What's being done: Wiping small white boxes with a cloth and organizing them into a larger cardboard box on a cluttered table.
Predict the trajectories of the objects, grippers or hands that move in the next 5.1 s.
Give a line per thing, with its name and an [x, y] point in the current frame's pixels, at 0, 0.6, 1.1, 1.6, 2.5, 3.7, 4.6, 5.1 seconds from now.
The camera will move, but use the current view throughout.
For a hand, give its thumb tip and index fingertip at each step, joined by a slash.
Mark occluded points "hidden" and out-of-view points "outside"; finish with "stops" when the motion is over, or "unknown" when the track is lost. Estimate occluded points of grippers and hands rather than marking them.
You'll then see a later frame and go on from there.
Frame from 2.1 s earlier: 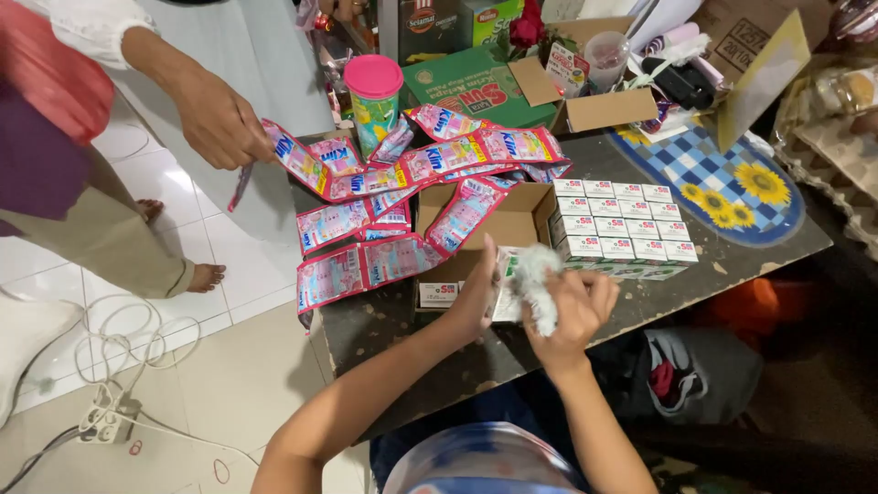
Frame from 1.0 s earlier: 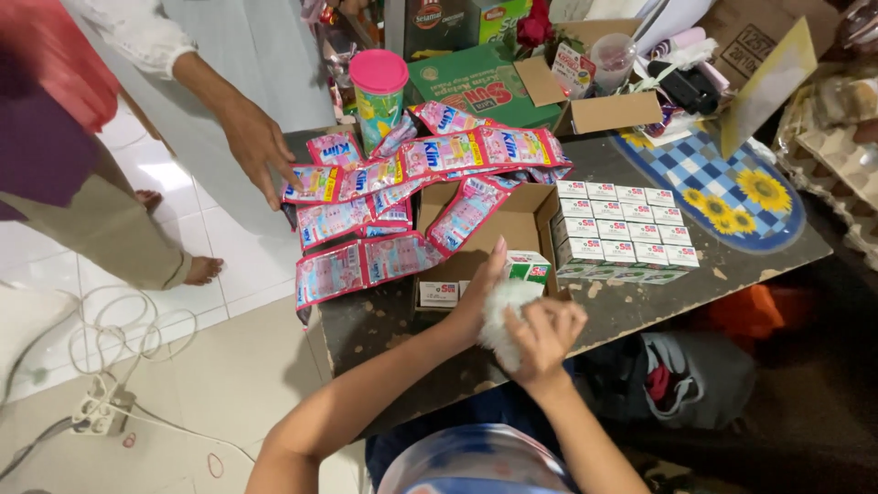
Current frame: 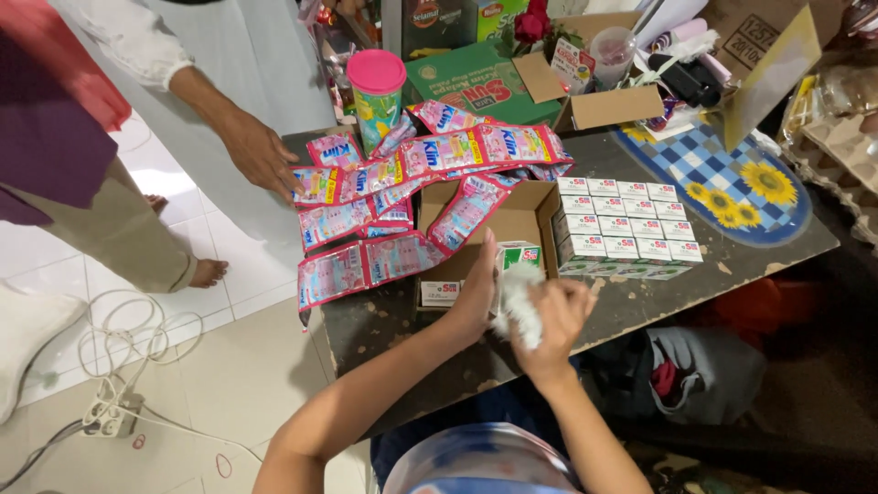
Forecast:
fluffy white cloth: [519, 302] [523, 301] [515, 309] [507, 318] [496, 314] [537, 290] [512, 294] [506, 304]
small white and green carton: [516, 269] [510, 267] [514, 267] [518, 266] [512, 265] [511, 286] [487, 259] [499, 255]
left hand: [488, 225]/[495, 240] [477, 220]/[492, 242] [481, 230]/[502, 243] [488, 242]/[514, 254] [480, 225]/[498, 242] [512, 231]/[529, 255] [474, 238]/[506, 252] [469, 232]/[547, 240]
right hand: [515, 306]/[524, 300] [517, 320]/[535, 302] [512, 307]/[522, 319] [491, 323]/[511, 325] [488, 319]/[496, 317] [530, 288]/[541, 289] [507, 291]/[519, 293] [503, 302]/[511, 306]

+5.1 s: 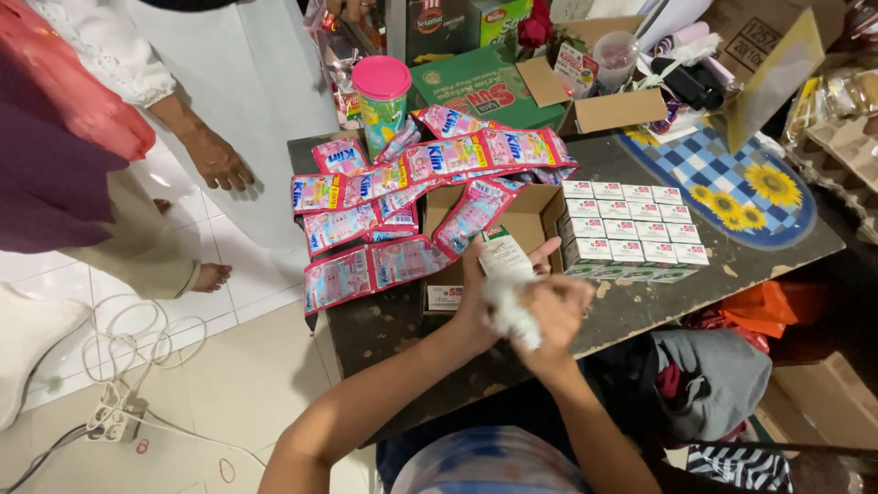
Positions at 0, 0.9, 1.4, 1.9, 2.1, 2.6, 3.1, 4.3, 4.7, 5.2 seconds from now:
fluffy white cloth: [510, 310] [501, 316] [550, 286] [510, 317] [546, 293] [517, 310] [538, 307] [537, 304] [520, 354] [549, 310]
left hand: [473, 238]/[552, 246] [474, 240]/[553, 245] [485, 237]/[542, 240] [482, 243]/[557, 251] [484, 241]/[542, 244] [484, 247]/[549, 254] [481, 245]/[546, 250] [483, 248]/[543, 248] [475, 240]/[556, 248] [489, 247]/[533, 246]
right hand: [507, 308]/[515, 312] [497, 320]/[506, 320] [546, 288]/[565, 285] [506, 316]/[518, 325] [550, 296]/[559, 298] [504, 325]/[517, 314] [536, 316]/[550, 311] [535, 312]/[551, 312] [527, 354]/[519, 350] [556, 298]/[557, 295]

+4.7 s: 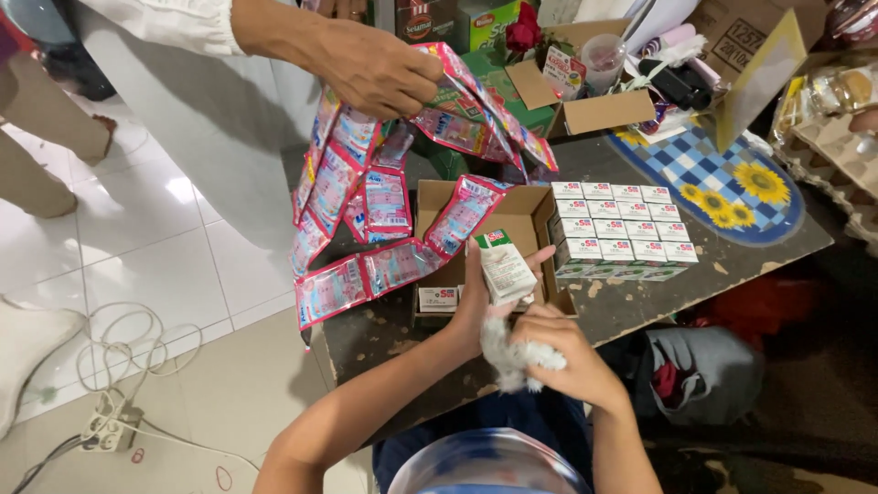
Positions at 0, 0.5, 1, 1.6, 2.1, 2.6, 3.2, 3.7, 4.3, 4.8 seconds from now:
fluffy white cloth: [514, 355] [542, 312] [515, 327] [542, 300] [486, 335] [520, 314] [624, 276] [555, 307] [564, 319] [558, 331]
small white and green carton: [505, 266] [508, 265] [508, 265] [505, 269] [507, 268] [504, 267] [537, 311] [529, 322] [542, 332] [545, 339]
left hand: [468, 243]/[549, 250] [483, 249]/[527, 248] [485, 248]/[546, 250] [479, 246]/[535, 250] [475, 250]/[547, 261] [478, 252]/[538, 258] [560, 355]/[554, 288] [542, 337]/[529, 280] [552, 349]/[539, 291] [550, 360]/[543, 298]
right hand: [521, 355]/[513, 351] [549, 299]/[549, 296] [516, 320]/[516, 316] [540, 292]/[544, 296] [486, 327]/[503, 321] [512, 318]/[522, 307] [623, 290]/[642, 285] [561, 297]/[556, 300] [577, 317]/[567, 309] [580, 360]/[563, 334]

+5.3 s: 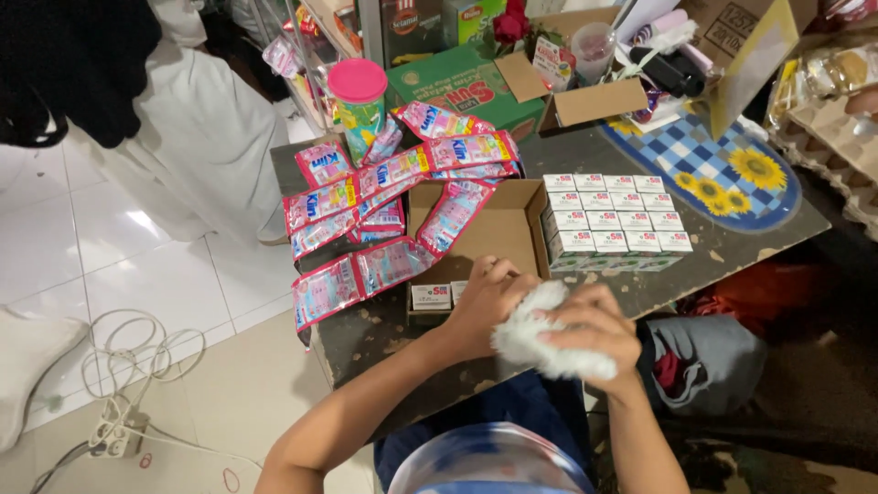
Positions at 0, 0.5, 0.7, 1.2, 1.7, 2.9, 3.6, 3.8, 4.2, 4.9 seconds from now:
fluffy white cloth: [543, 338] [564, 323] [542, 348] [567, 325] [618, 302] [596, 303] [618, 295] [649, 304] [600, 299] [582, 279]
small white and green carton: [543, 340] [547, 348] [547, 349] [547, 351] [554, 336] [571, 256] [549, 267] [553, 279] [551, 289] [547, 293]
left hand: [545, 334]/[537, 294] [556, 362]/[543, 299] [549, 331]/[540, 296] [558, 372]/[544, 303] [566, 381]/[555, 307] [586, 285]/[570, 228] [553, 288]/[536, 260] [551, 303]/[537, 269] [550, 310]/[531, 286] [561, 317]/[530, 289]
right hand: [560, 362]/[544, 341] [580, 334]/[568, 315] [548, 368]/[540, 346] [589, 351]/[574, 313] [627, 312]/[623, 300] [570, 293]/[590, 280] [598, 288]/[605, 265] [632, 291]/[637, 276] [593, 298]/[592, 260] [575, 286]/[578, 252]

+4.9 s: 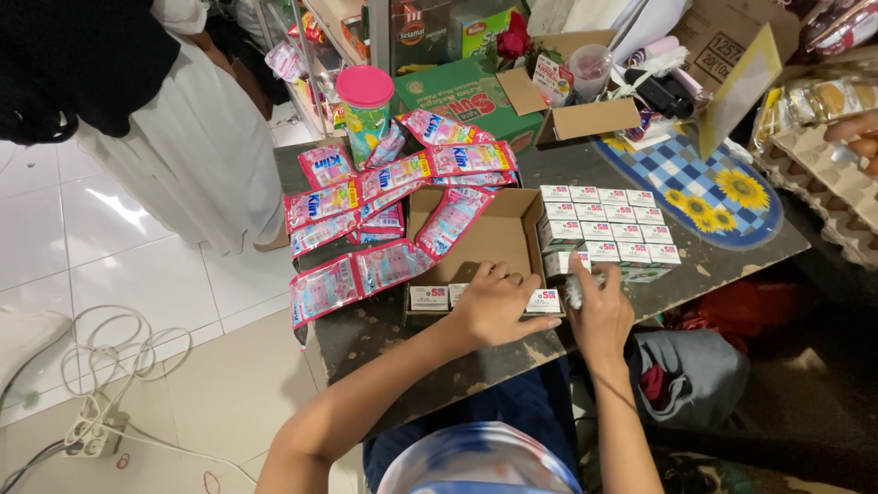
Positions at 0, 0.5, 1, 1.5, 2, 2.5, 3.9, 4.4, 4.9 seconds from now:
fluffy white cloth: [576, 290] [568, 289] [652, 286] [673, 296] [605, 343] [555, 292] [523, 313] [537, 284] [542, 290]
small white and green carton: [664, 254] [664, 254] [662, 254] [674, 275] [568, 309] [531, 295] [528, 265] [516, 269] [517, 285]
left hand: [556, 324]/[526, 296] [549, 325]/[525, 295] [547, 326]/[524, 295] [557, 308]/[541, 278] [565, 313]/[574, 319] [524, 259]/[556, 280] [521, 237]/[537, 278] [522, 224]/[539, 276] [530, 250]/[539, 293]
right hand: [569, 296]/[574, 263] [576, 300]/[571, 253] [656, 295]/[666, 249] [670, 277]/[686, 268] [573, 329]/[584, 292] [544, 307]/[537, 298] [508, 329]/[510, 327] [517, 305]/[525, 289] [531, 305]/[529, 294]

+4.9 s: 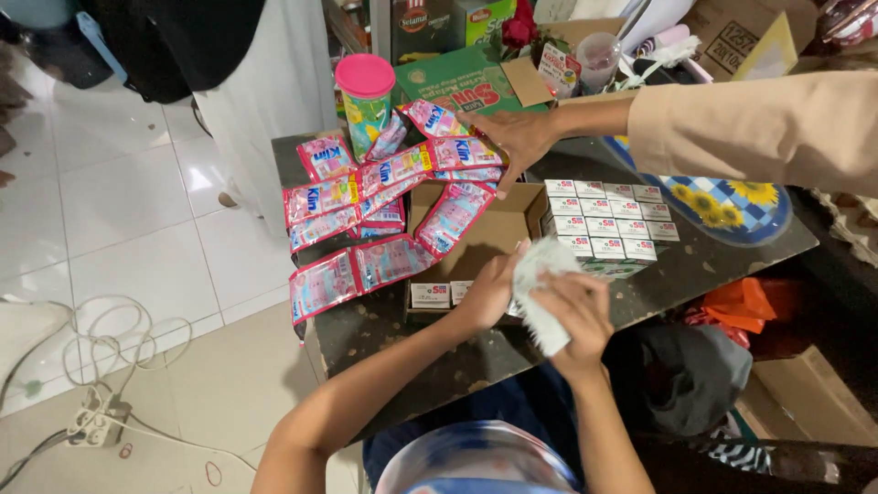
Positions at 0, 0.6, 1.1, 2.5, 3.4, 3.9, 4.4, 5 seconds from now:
fluffy white cloth: [545, 288] [552, 295] [548, 286] [560, 286] [560, 305] [562, 280] [545, 288] [547, 309]
small white and green carton: [520, 284] [525, 278] [522, 290] [523, 278] [537, 276] [531, 290] [533, 265] [530, 270]
left hand: [532, 246]/[542, 290] [526, 237]/[542, 282] [527, 248]/[542, 284] [522, 236]/[544, 274] [544, 242]/[564, 286] [543, 244]/[557, 284] [526, 246]/[540, 278] [526, 227]/[550, 271]
right hand: [533, 303]/[532, 292] [543, 306]/[541, 303] [540, 297]/[535, 292] [547, 299]/[546, 299] [563, 302]/[555, 297] [562, 278]/[553, 271] [525, 303]/[511, 299] [539, 324]/[523, 319]

